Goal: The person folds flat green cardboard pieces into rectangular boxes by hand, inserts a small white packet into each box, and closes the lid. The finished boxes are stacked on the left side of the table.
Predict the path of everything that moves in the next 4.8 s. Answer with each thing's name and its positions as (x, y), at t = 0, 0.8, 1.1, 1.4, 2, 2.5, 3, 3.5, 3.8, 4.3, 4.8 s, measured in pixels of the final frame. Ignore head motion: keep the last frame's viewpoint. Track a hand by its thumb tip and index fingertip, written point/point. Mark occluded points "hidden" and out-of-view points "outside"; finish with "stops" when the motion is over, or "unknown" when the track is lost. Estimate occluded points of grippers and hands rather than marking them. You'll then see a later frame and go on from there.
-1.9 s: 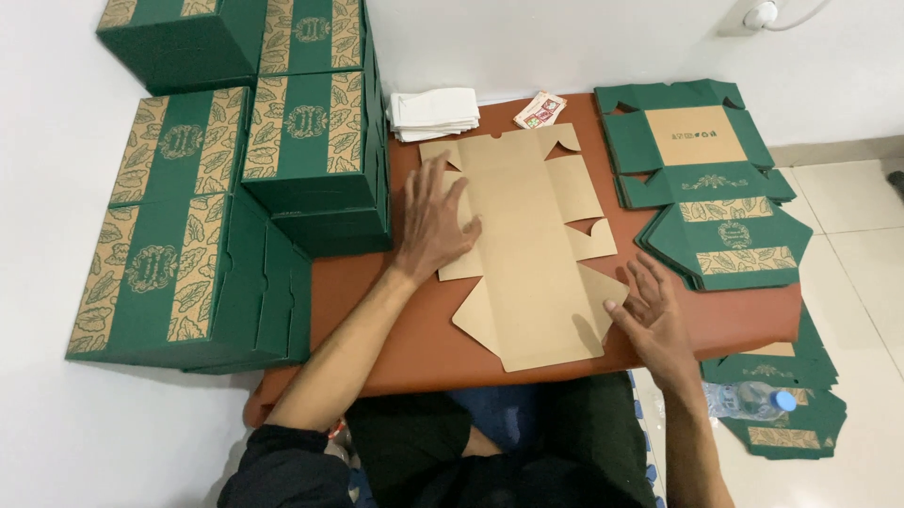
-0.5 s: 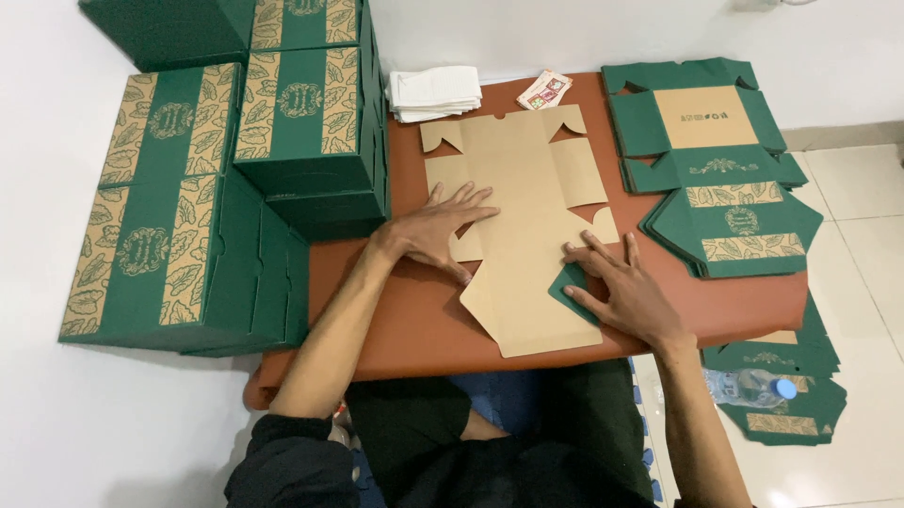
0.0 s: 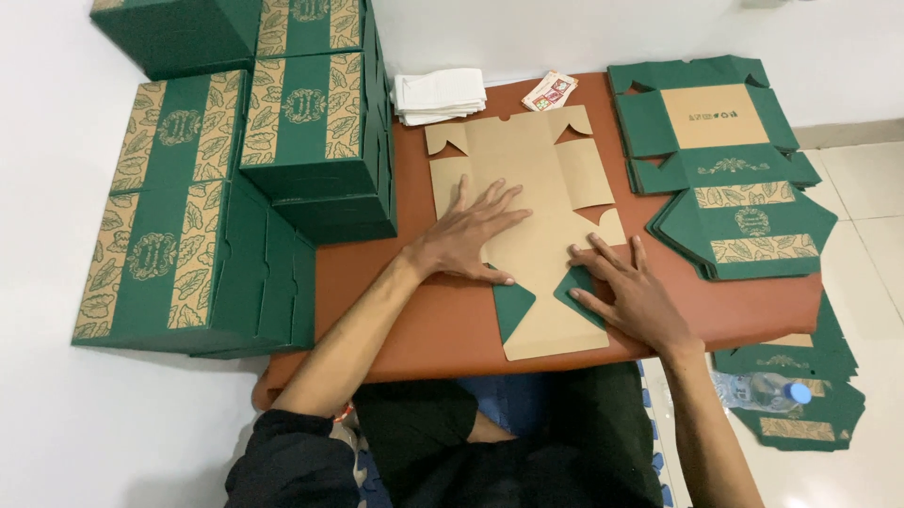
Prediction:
left hand: (517, 288)/(530, 217) (517, 291)/(525, 266) (502, 286)/(485, 284) (496, 299)/(483, 281) (506, 304)/(485, 279) (504, 311)/(486, 279) (511, 281)/(491, 267) (495, 220)/(467, 231) (485, 199)/(454, 224) (490, 196)/(480, 214) (520, 246)/(516, 224)
right hand: (565, 293)/(567, 263) (571, 293)/(565, 268) (641, 252)/(598, 273) (560, 361)/(566, 294) (538, 321)/(558, 310) (503, 326)/(518, 268) (525, 308)/(533, 262) (571, 259)/(590, 226) (575, 265)/(566, 230) (567, 264)/(554, 256) (566, 265)/(555, 256)

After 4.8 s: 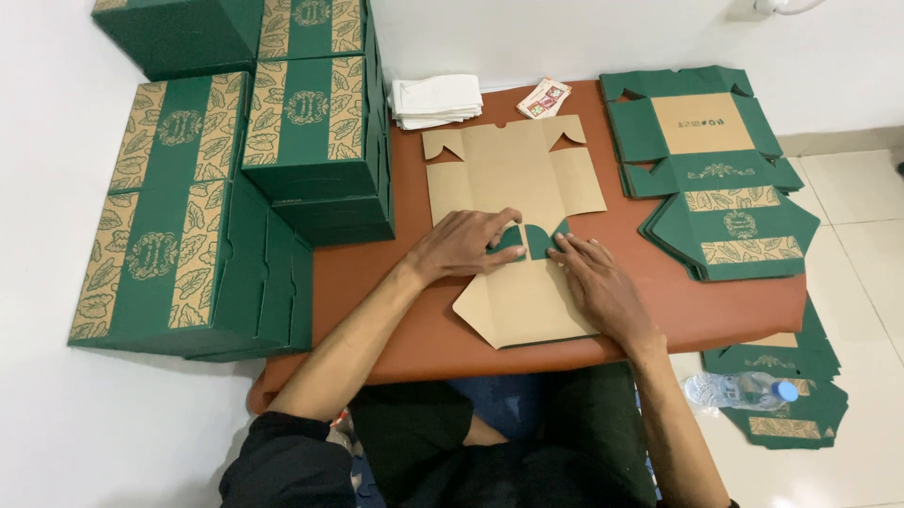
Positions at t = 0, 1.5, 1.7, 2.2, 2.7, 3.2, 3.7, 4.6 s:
green and brown cardboard box blank: (520, 230) (514, 244) (515, 247) (516, 248) (543, 221) (516, 205) stops
left hand: (518, 249)/(514, 228) (473, 253)/(455, 256) (476, 256)/(458, 257) (485, 256)/(480, 255) (467, 211)/(486, 213) (482, 215)/(455, 179) (505, 229)/(497, 181) (493, 229)/(466, 165)
right hand: (563, 268)/(552, 259) (565, 292)/(577, 257) (580, 295)/(585, 266) (565, 366)/(545, 351) (598, 180)/(617, 167) (526, 167)/(539, 138) (513, 190)/(513, 163) (535, 232)/(537, 165)

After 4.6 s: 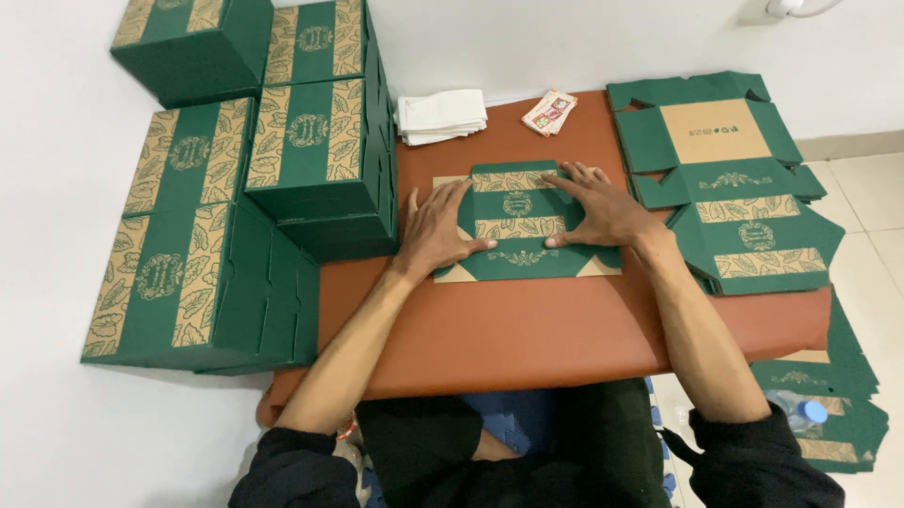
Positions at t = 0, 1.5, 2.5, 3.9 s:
left hand: (498, 244)/(471, 180) (476, 264)/(500, 235) (513, 259)/(498, 249) (513, 257)/(497, 247)
right hand: (540, 247)/(543, 179) (593, 231)/(556, 231) (526, 243)/(537, 237) (534, 212)/(541, 213)

